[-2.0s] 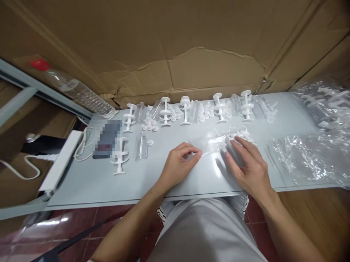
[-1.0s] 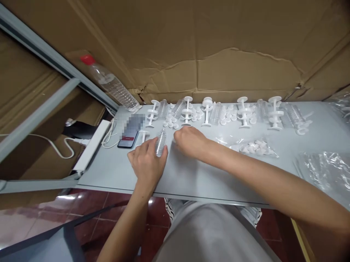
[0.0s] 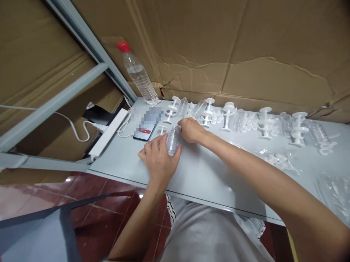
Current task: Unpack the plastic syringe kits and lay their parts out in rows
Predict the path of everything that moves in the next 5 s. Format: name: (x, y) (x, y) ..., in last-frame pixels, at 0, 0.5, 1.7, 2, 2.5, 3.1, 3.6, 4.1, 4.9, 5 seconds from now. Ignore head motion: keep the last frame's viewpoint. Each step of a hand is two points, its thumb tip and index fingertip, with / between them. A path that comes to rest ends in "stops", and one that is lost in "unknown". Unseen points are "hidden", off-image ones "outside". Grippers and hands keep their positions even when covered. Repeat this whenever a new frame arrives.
clear plastic bag: (272, 159) (272, 159) (272, 159) (272, 159) (272, 159) (267, 159) (263, 158) (259, 160) (269, 158) (267, 158)
small white screw cap: (179, 128) hidden hidden hidden hidden (186, 131) stops
small white nozzle tip: hidden hidden hidden hidden hidden hidden hidden hidden (241, 152) (234, 156)
left hand: (178, 145)/(167, 134) (180, 148)/(170, 137) (175, 145)/(166, 134) (176, 145)/(168, 138) (177, 146)/(168, 134) (201, 161)/(203, 153) (237, 157)/(236, 154) (241, 156)/(240, 152) (237, 158)/(235, 153) (235, 160)/(235, 153)

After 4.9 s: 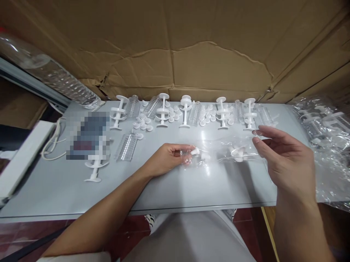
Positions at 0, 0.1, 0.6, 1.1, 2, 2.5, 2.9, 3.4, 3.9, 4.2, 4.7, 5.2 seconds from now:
clear plastic bag: (220, 153) (220, 153) (211, 155) (209, 157) (212, 154) (205, 162) (199, 162) (202, 160) (204, 161) stops
small white nozzle tip: (195, 151) (193, 154) (181, 157) (151, 140) stops
small white nozzle tip: hidden hidden hidden hidden hidden (191, 170) (148, 149) stops
left hand: (194, 158)/(196, 151) (194, 159)/(196, 151) (176, 158)/(180, 152) (156, 145)/(159, 140) (194, 161)/(202, 158) (187, 175)/(193, 169) (149, 154)/(147, 149) (168, 169)/(172, 169) (194, 166)/(199, 168) (201, 163)/(207, 160) (208, 171)/(208, 165) (192, 170)/(191, 172)
right hand: (255, 140)/(261, 129) (252, 139)/(257, 130) (240, 144)/(242, 140) (240, 145)/(243, 139) (236, 147)/(235, 142) (230, 148)/(229, 143) (232, 148)/(231, 143) (233, 150)/(237, 140) (224, 157)/(225, 150) (224, 157)/(221, 154) (218, 158)/(220, 152) (222, 156)/(223, 149)

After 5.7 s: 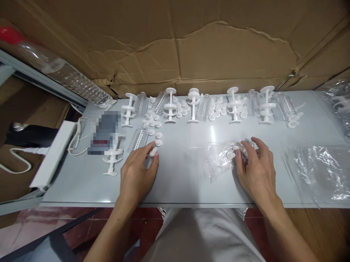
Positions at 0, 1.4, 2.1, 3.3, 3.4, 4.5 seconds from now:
clear plastic bag: (221, 157) (221, 158) (207, 156) (218, 157) (218, 157) (224, 164)
right hand: (238, 153)/(241, 144) (231, 157)/(231, 150) (232, 155)/(232, 148) (225, 158)/(226, 152) (226, 157)/(228, 151) (245, 154)/(247, 145)

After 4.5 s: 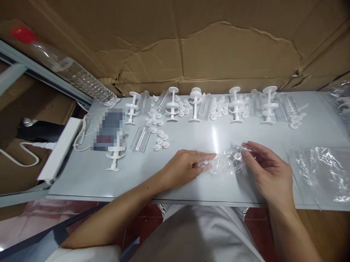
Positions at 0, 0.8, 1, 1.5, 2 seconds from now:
clear plastic bag: (224, 162) (229, 147) (227, 148) (222, 151) (220, 156)
small white nozzle tip: hidden (207, 150) (199, 153) (166, 155) (160, 151)
left hand: (209, 166)/(216, 157) (201, 157)/(205, 150) (203, 157)/(207, 150) (164, 156)/(165, 156) (187, 168)/(180, 157)
right hand: (245, 153)/(248, 144) (264, 132)/(276, 120) (257, 135)/(263, 127) (251, 145)/(255, 137) (248, 152)/(256, 141)

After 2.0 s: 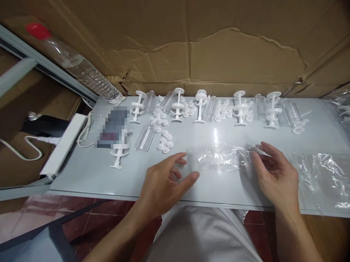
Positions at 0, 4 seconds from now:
clear plastic bag: (223, 158) (329, 180)
left hand: (192, 169)/(185, 157) (189, 211)/(199, 201)

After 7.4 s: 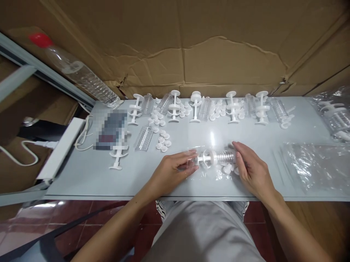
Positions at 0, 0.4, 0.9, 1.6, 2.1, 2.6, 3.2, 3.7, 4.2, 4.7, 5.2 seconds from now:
clear plastic bag: (214, 162) (213, 161) (213, 159) (232, 147) (232, 144) stops
clear syringe with white plunger: (215, 158) (216, 156) (199, 155) (181, 160) (199, 165) (194, 172) (188, 172) (182, 170) (187, 166) (193, 171) (150, 170)
small white screw cap: hidden hidden hidden (217, 153) hidden hidden (218, 163) (214, 161) (220, 157) (228, 167) hidden
left hand: (198, 167)/(201, 156) (206, 170)/(205, 149) (185, 157)/(183, 153) (157, 166)/(155, 162) (196, 183)/(188, 153) (188, 169)/(189, 167) (177, 169)/(182, 171) (172, 170)/(175, 168) (181, 176)/(176, 161) (182, 162)/(184, 170) (126, 173)/(146, 164)
right hand: (237, 157)/(232, 143) (240, 155)/(238, 138) (239, 152)/(232, 144) (252, 145)/(241, 142) (225, 145)/(242, 167) (222, 156)/(233, 175) (221, 158)/(231, 175) (217, 157)/(224, 173) (222, 152)/(228, 170) (231, 166)/(233, 178) (194, 131)/(197, 132)

